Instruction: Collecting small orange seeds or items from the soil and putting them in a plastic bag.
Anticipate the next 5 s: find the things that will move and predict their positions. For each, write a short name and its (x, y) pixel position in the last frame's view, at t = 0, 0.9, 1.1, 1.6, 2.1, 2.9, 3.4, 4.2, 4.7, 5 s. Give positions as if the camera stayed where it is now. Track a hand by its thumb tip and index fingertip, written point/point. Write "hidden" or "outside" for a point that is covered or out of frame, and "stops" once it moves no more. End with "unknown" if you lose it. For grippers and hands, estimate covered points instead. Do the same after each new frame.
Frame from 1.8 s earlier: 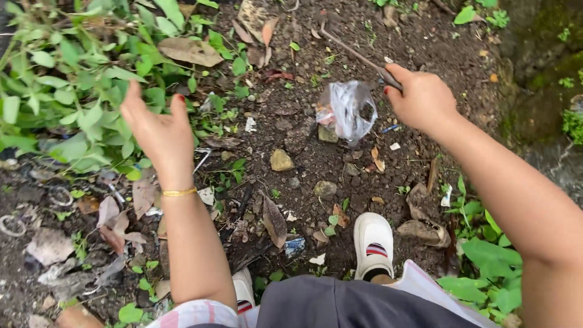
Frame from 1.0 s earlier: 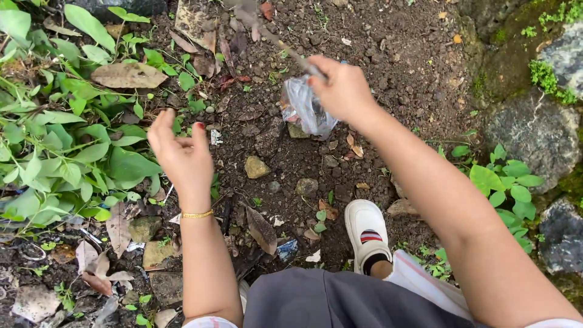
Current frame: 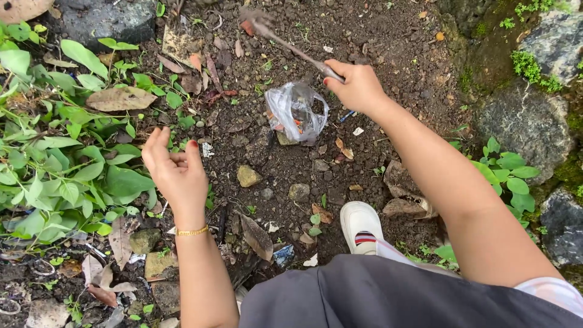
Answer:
small metal hand rake: (296, 51) outside outside (356, 8) (357, 1) outside outside (346, 11) outside (320, 21)
left hand: (191, 142)/(167, 127) (218, 120)/(196, 103) (244, 110)/(226, 93) (282, 99)/(267, 81) (290, 97)/(276, 83) (294, 92)/(280, 76) (300, 80)/(288, 65) (268, 126)/(252, 113) (275, 105)/(261, 91) (283, 96)/(269, 82)
right hand: (327, 83)/(323, 65) outside/(373, 8) outside (367, 34)/(363, 33) (370, 15)/(369, 22) outside (349, 18)/(345, 28) (358, 33)/(357, 23) (341, 2)/(344, 16) (331, 42)/(329, 40)

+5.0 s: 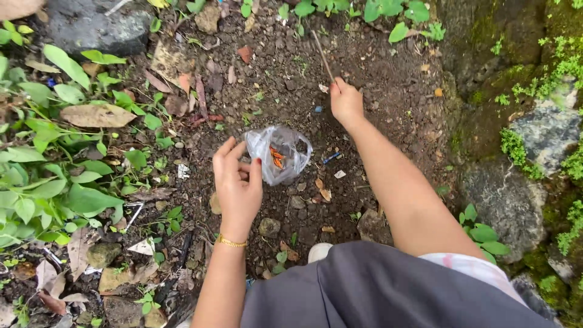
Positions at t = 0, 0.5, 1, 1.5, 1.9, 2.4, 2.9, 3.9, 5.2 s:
small metal hand rake: (325, 62) (262, 62) (359, 36) (314, 45) (276, 80) (340, 18) (326, 28) (404, 104) (402, 196)
flat brown stone: hidden hidden hidden hidden hidden hidden (268, 23) (271, 60) (271, 60)
left hand: (255, 159)/(242, 143) (224, 176)/(208, 163) (233, 180)/(220, 165) (227, 184)/(212, 168) (240, 180)/(227, 164) (234, 186)/(219, 171) (228, 197)/(213, 182) (207, 204)/(192, 190) (229, 208)/(216, 194)
right hand: (332, 86)/(332, 82) (294, 91)/(291, 79) (360, 63)/(367, 63) (323, 67)/(326, 56) (310, 98)/(306, 89) (347, 41)/(354, 36) (345, 60)/(345, 47) (412, 138)/(419, 120) (416, 228)/(421, 206)

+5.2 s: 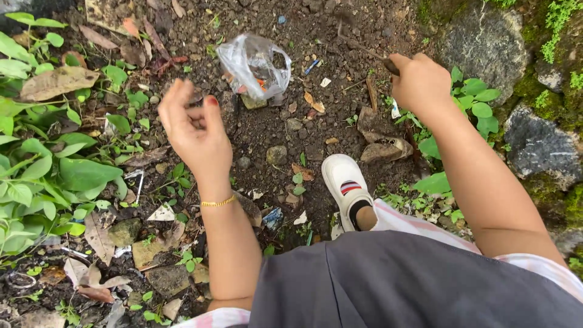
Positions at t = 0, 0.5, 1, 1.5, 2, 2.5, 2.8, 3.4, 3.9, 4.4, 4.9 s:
small metal hand rake: (373, 55) (389, 71) (353, 51) (354, 57) (382, 25) (370, 8) (356, 20) (348, 12) (366, 11) (363, 11) (351, 21)
left hand: (212, 98)/(193, 83) (148, 81)/(129, 64) (119, 99)/(101, 88) (197, 85)/(175, 74) (245, 86)/(231, 74) (259, 80)/(245, 65) (262, 75)/(250, 61) (267, 79)/(255, 64) (264, 79)/(252, 65) stops
right hand: (396, 78)/(393, 56) (414, 84)/(398, 66) (388, 65)/(379, 55) (364, 58)/(365, 47) (394, 0)/(395, 22) outside outside/(366, 6) outside outside outside outside/(378, 7)

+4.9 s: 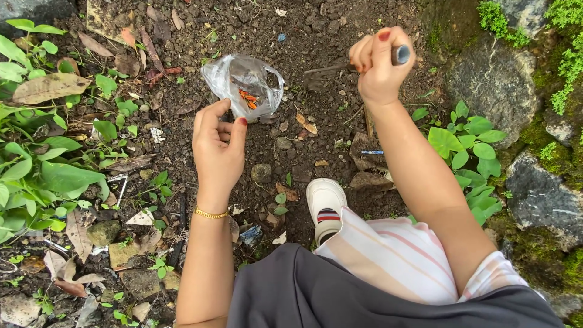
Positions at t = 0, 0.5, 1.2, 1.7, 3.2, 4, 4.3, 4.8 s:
small metal hand rake: (344, 67) (324, 69) (404, 31) (422, 24) outside outside outside outside
left hand: (243, 120)/(230, 104) (242, 118)/(230, 103) (250, 111)/(240, 93) (251, 96)/(241, 81) (250, 99)/(239, 84) (242, 102)/(229, 87) stops
right hand: (386, 31)/(376, 55) (357, 29)/(347, 52) (436, 11)/(425, 29) outside/(467, 7) outside outside outside outside

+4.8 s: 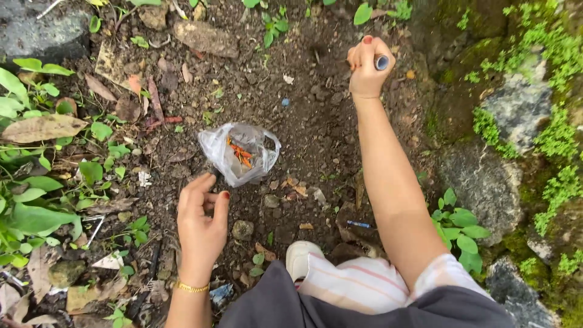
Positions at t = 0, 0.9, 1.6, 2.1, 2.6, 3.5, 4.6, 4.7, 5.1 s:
small metal hand rake: (349, 60) (343, 85) (324, 83) (349, 100) (378, 74) (372, 64) (385, 58) (392, 51) (399, 79)
left hand: (224, 192)/(213, 176) (228, 193)/(218, 178) (228, 193)/(218, 178) (230, 193)/(220, 179) (227, 194)/(218, 178) (227, 192)/(219, 178) (227, 185)/(220, 172) (226, 183)/(217, 170) (233, 184)/(225, 170)
right hand: (368, 38)/(367, 61) (364, 58)/(362, 81) (335, 70)/(340, 90) (372, 85)/(375, 88) (406, 51)/(399, 73) (391, 45)/(384, 61) (416, 42)/(405, 60) (423, 45)/(410, 63) (437, 68)/(426, 90)

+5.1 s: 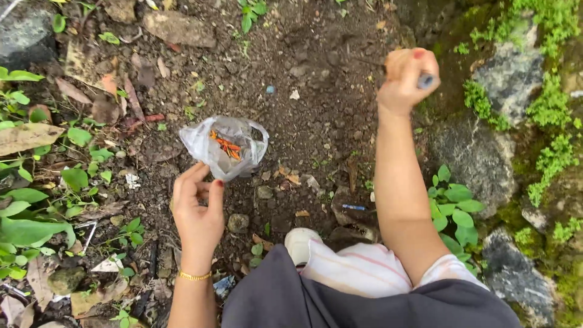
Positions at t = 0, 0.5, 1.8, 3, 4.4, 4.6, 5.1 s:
small metal hand rake: (382, 66) (365, 104) (317, 134) (252, 119) (320, 164) (323, 167) (345, 194)
left hand: (220, 184)/(211, 171) (220, 194)/(211, 181) (191, 223)/(178, 209) (196, 221)/(186, 206) (196, 218)/(186, 205) (197, 219)/(186, 205) (193, 224)/(183, 211)
right hand: (418, 52)/(409, 75) (377, 87)/(381, 108) (330, 174)/(339, 158) (289, 152)/(285, 134) (341, 189)/(340, 176) (340, 187)/(341, 175) (407, 228)/(394, 228)

